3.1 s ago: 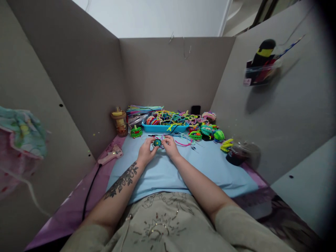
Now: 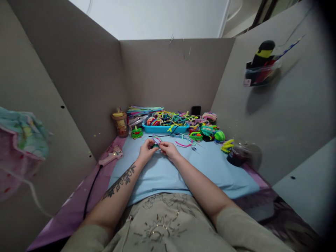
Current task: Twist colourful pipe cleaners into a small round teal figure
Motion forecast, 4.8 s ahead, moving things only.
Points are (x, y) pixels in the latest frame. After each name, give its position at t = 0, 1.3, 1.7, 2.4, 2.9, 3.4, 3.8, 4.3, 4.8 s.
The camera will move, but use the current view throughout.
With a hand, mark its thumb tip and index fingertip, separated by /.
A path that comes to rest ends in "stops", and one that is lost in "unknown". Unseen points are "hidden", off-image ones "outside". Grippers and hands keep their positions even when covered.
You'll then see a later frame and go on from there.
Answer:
left hand: (157, 148)/(154, 144) (152, 145)/(153, 143) (156, 146)/(155, 143) (158, 144)/(157, 139) (159, 145)/(159, 142) (158, 146)/(158, 142) (160, 149)/(161, 145) (160, 151)/(162, 147) (161, 150)/(159, 144)

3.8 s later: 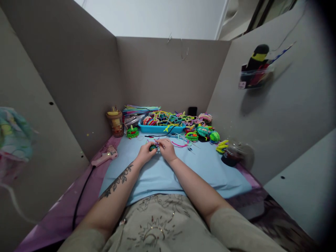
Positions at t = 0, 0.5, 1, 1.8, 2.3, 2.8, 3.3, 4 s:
round teal pipe-cleaner figure: (154, 148) (155, 149) (154, 147) (151, 145) (148, 143) (149, 144) (149, 144) (150, 142)
left hand: (156, 149)/(157, 145) (156, 151)/(158, 147) (156, 150)/(155, 144) (154, 147)/(150, 142) (153, 143)/(147, 140) stops
right hand: (160, 144)/(155, 142) (161, 144)/(157, 143) (160, 145)/(156, 145) (157, 145)/(154, 143) (155, 146)/(152, 146) (157, 148)/(152, 149) (157, 147)/(153, 149) (157, 144)/(156, 145)

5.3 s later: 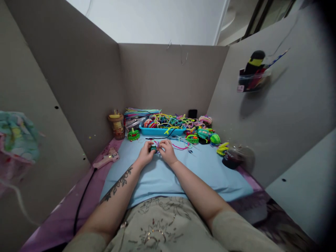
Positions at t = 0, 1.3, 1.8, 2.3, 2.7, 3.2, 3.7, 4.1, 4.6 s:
right hand: (158, 147)/(157, 149) (158, 148)/(157, 147) (160, 145)/(158, 144) (159, 148)/(158, 150) (159, 150)/(157, 152) (159, 149)/(156, 149) (160, 146)/(158, 147) (159, 148)/(158, 149) (160, 145)/(160, 142)

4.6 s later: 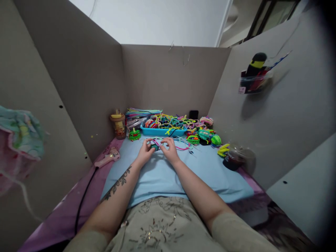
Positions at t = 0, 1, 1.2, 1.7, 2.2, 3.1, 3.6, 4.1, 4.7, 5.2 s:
right hand: (161, 145)/(160, 142) (160, 147)/(157, 148) (159, 146)/(159, 146) (159, 145)/(159, 147) (157, 146)/(158, 148) (158, 146)/(159, 148) (161, 144)/(160, 146) (160, 146)/(159, 144) (162, 145)/(159, 147) (159, 145)/(159, 148)

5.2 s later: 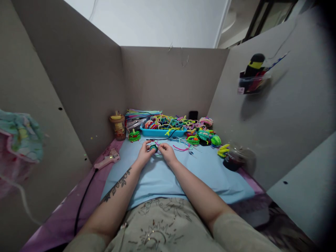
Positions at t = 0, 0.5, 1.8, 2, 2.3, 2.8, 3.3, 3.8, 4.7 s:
mint green pipe cleaner: (184, 141) (184, 141) (191, 139) (197, 130) (181, 142) (157, 149) stops
left hand: (156, 150)/(153, 142) (156, 149)/(151, 141) (151, 145)/(146, 139) (151, 145)/(146, 139) (151, 145)/(147, 138) (152, 147)/(147, 138) (154, 150)/(150, 139) (157, 151)/(154, 139) (158, 151)/(155, 142)
right hand: (159, 146)/(159, 149) (161, 144)/(161, 147) (201, 136)/(201, 139) (204, 136)/(204, 138) (192, 136)/(193, 136) (161, 153)/(159, 153) (163, 154)/(161, 151) (166, 147)/(164, 146) (162, 149)/(161, 150)

